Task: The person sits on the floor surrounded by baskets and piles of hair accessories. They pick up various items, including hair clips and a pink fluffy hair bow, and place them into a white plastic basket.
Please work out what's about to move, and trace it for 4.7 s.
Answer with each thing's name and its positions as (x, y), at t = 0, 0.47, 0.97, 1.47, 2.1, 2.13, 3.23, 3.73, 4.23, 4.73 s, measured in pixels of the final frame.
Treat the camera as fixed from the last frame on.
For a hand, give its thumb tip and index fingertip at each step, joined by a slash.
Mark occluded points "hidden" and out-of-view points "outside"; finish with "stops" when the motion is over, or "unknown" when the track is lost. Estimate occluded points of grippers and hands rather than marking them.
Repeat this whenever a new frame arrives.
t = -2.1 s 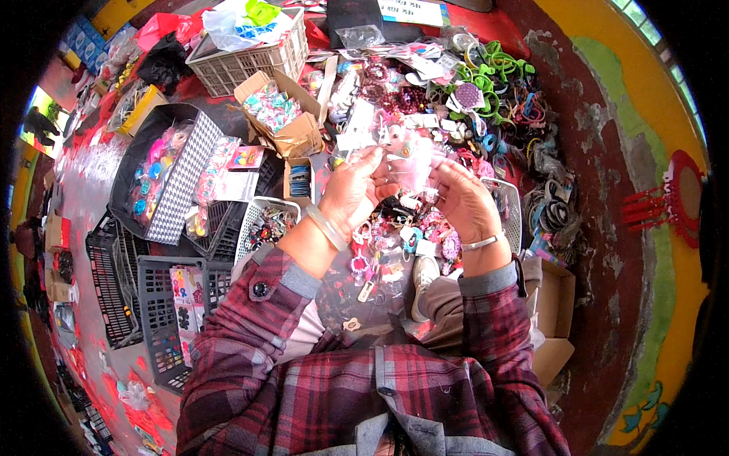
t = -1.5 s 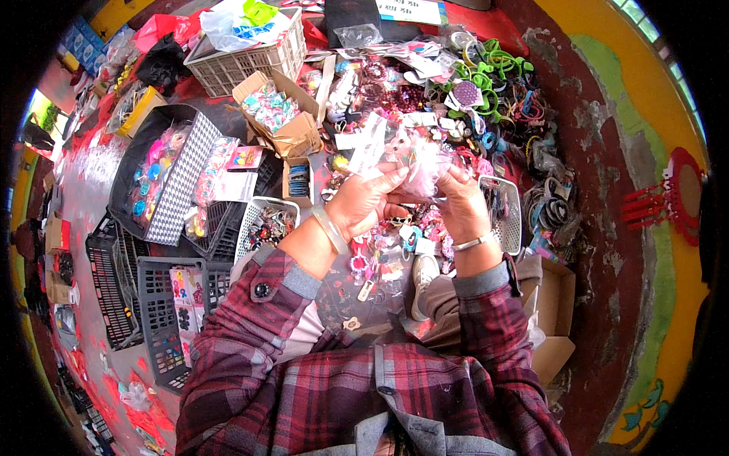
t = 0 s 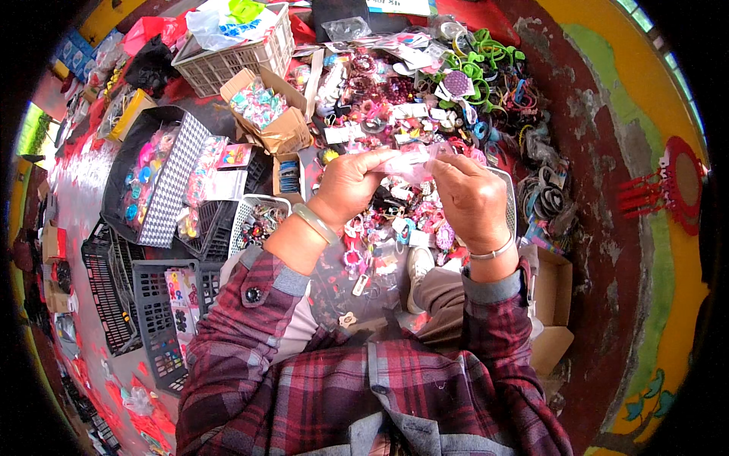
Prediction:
pink fluffy doll accessory in clear bag: (410, 165) (406, 173) (410, 188) (410, 188) (408, 197) (407, 197) (407, 196) (407, 173) stops
left hand: (382, 169)/(399, 153) (393, 190)/(409, 177) (402, 204)/(411, 191) (403, 202)/(409, 197) (409, 198)/(417, 193) (408, 196)/(416, 193) (401, 176)/(415, 182) (385, 159)/(405, 156) (387, 158)/(401, 157) (388, 158)/(395, 150)
right hand: (443, 176)/(436, 164) (429, 181)/(428, 175) (426, 188)/(422, 177) (430, 189)/(426, 185) (427, 198)/(418, 192) (428, 199)/(419, 193) (427, 193)/(414, 151) (427, 159)/(420, 149) (430, 157)/(418, 154) (429, 162)/(422, 158)

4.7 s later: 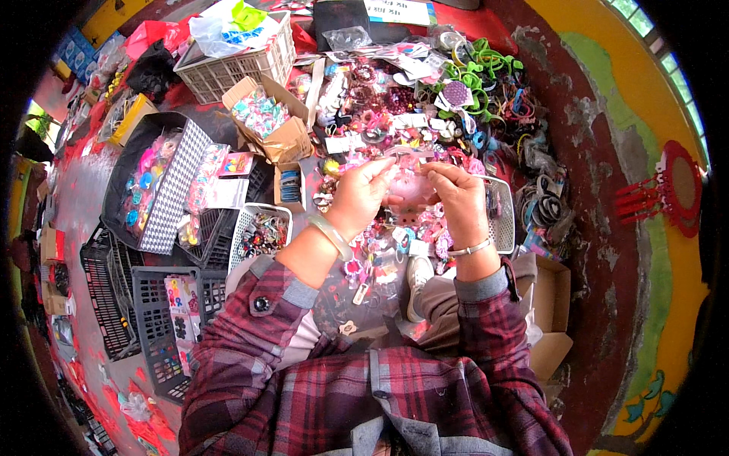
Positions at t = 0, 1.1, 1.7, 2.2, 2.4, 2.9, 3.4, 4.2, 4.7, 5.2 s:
pink fluffy doll accessory in clear bag: (408, 186) (404, 193) (402, 196) (402, 199) (403, 199) (382, 180) (382, 180) (399, 198) stops
left hand: (392, 170)/(399, 161) (392, 166)/(405, 168) (398, 179)/(411, 175) (402, 186)/(412, 180) (397, 179)/(412, 175) (353, 146)/(369, 147) (355, 148)/(371, 148) (375, 160)/(392, 163) (374, 158)/(391, 161) (383, 167)/(395, 163)
right hand: (431, 173)/(425, 169) (445, 167)/(436, 168) (415, 181)/(413, 175) (417, 181)/(421, 183) (445, 167)/(445, 164) (494, 175)/(487, 167) (481, 174)/(476, 158) (422, 177)/(418, 175) (433, 176)/(435, 178) (432, 178)/(426, 174)

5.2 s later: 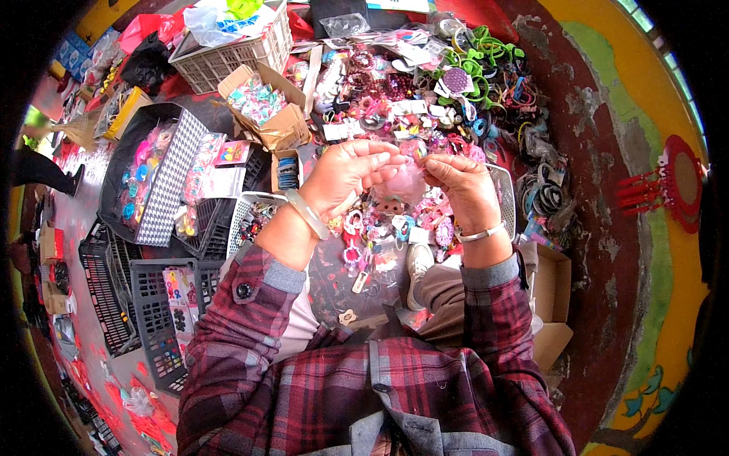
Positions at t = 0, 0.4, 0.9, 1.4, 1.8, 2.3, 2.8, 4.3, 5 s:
pink fluffy doll accessory in clear bag: (400, 184) (403, 191) (401, 188) (400, 183) (400, 191) (400, 186) (400, 187) (377, 147) (329, 113)
left hand: (381, 151)/(394, 147) (378, 149)/(392, 143) (372, 144)/(382, 142) (383, 148)/(388, 140) (399, 171)/(402, 172) (388, 151)/(392, 153) (367, 133)/(383, 148) (336, 119)/(359, 116) (282, 112)/(294, 114)
right hand: (432, 162)/(426, 159) (434, 160)/(429, 150) (443, 164)/(432, 165) (447, 162)/(435, 159) (408, 178)/(414, 167) (423, 173)/(427, 170) (447, 161)/(442, 166) (411, 163)/(396, 163) (428, 147)/(420, 153)

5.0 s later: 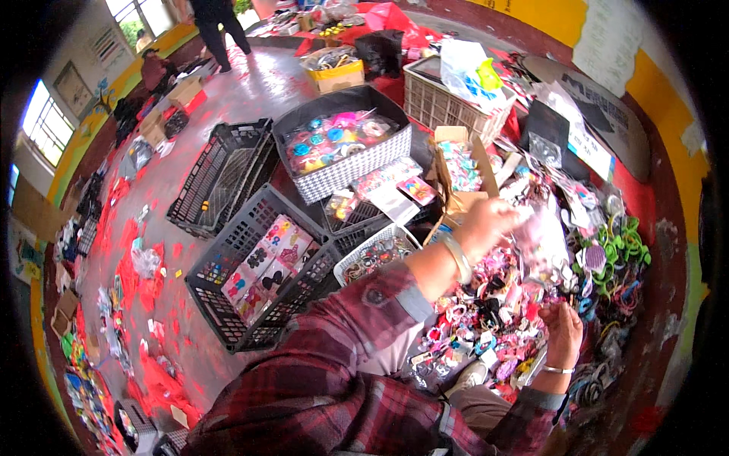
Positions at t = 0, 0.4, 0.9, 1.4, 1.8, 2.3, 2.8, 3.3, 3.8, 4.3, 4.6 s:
pink fluffy doll accessory in clear bag: (542, 243) (334, 126) (320, 146) (317, 142) (323, 144) hidden hidden hidden hidden hidden hidden
left hand: (519, 217)/(520, 223) (318, 131)/(320, 129) (318, 147)/(310, 153) (309, 159)/(302, 159) (314, 147)/(308, 145) (335, 139)/(331, 137) (427, 216)/(431, 214) (504, 386)/(506, 382) (529, 271)/(526, 284) (505, 259)/(504, 275) (507, 266)/(504, 284)
right hand: (566, 305)/(559, 305) (546, 293)/(535, 298) (525, 294)/(517, 298) (514, 297)/(508, 301) (519, 306)/(513, 310) (517, 326)/(512, 324) (550, 421)/(561, 404) (570, 453)/(570, 427) (575, 401)/(556, 418) (453, 364)/(451, 366) (447, 364)/(444, 366)

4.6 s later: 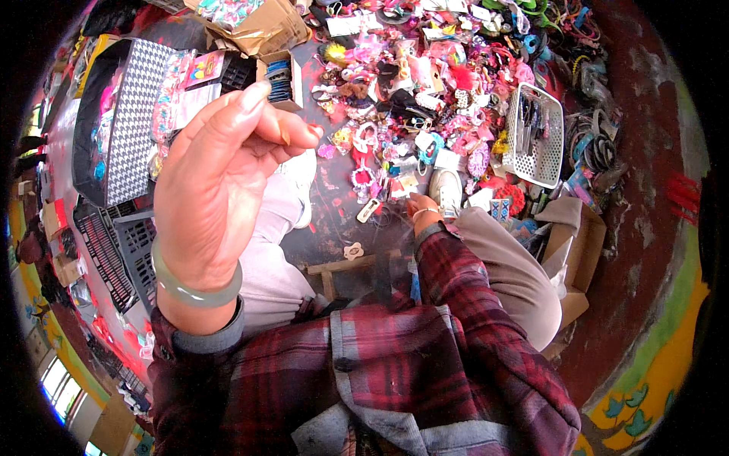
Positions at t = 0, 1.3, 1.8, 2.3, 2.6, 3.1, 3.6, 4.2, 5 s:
white daisy clip in clear bag: hidden (381, 98) (397, 88) (385, 77) (94, 107) (130, 190) (313, 220) (359, 206) (454, 371)
gray-beige wiping cloth: (558, 237) (558, 237) (558, 237) (558, 237) (558, 237) (558, 237) (558, 237) (551, 243) (464, 316)
left hand: (237, 94)/(267, 131) (342, 96)/(347, 79) (356, 105)/(365, 87) (342, 89)/(353, 83) (91, 135)/(95, 123) (108, 210)/(107, 193) (257, 259)/(322, 163) (329, 238)/(358, 169) (471, 380)/(505, 345)
right hand: (411, 190)/(410, 193) (452, 92)/(431, 64) (433, 90)/(419, 87) (455, 71)/(445, 85) (516, 95)/(505, 97) (623, 225)/(608, 224) (576, 375)/(575, 370) (547, 278)/(546, 278) (489, 375)/(515, 369)

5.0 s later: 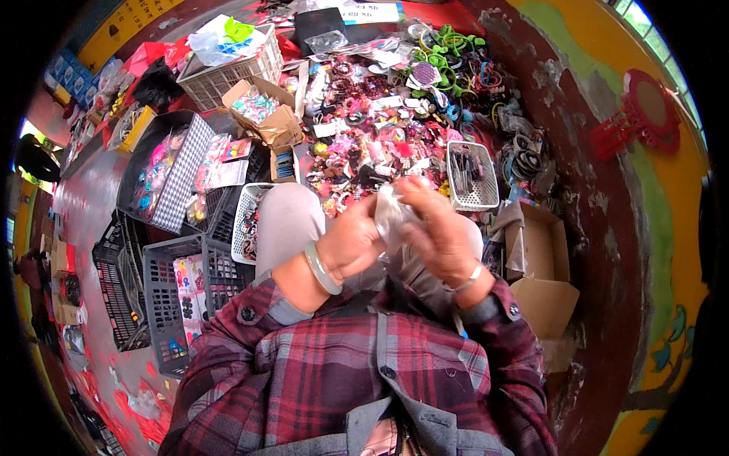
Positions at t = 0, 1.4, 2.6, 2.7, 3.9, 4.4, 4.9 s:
white daisy clip in clear bag: (387, 217) (374, 220) (349, 191) (352, 189) (379, 206) (350, 183) (346, 197)
gray-beige wiping cloth: (408, 237) (399, 205) (424, 216) (413, 216) (412, 222) (419, 222) (351, 185)
left hand: (399, 216)/(408, 190) (365, 235)/(382, 194) (340, 187)/(340, 166) (340, 182)/(340, 164) (369, 213)/(371, 199) (343, 186)/(342, 174) (356, 197)/(356, 178)
right hand: (417, 224)/(416, 192) (385, 175)/(372, 181) (437, 165)/(416, 164) (425, 171)/(405, 170) (398, 169)/(392, 186) (434, 167)/(417, 168) (350, 192)/(344, 170)

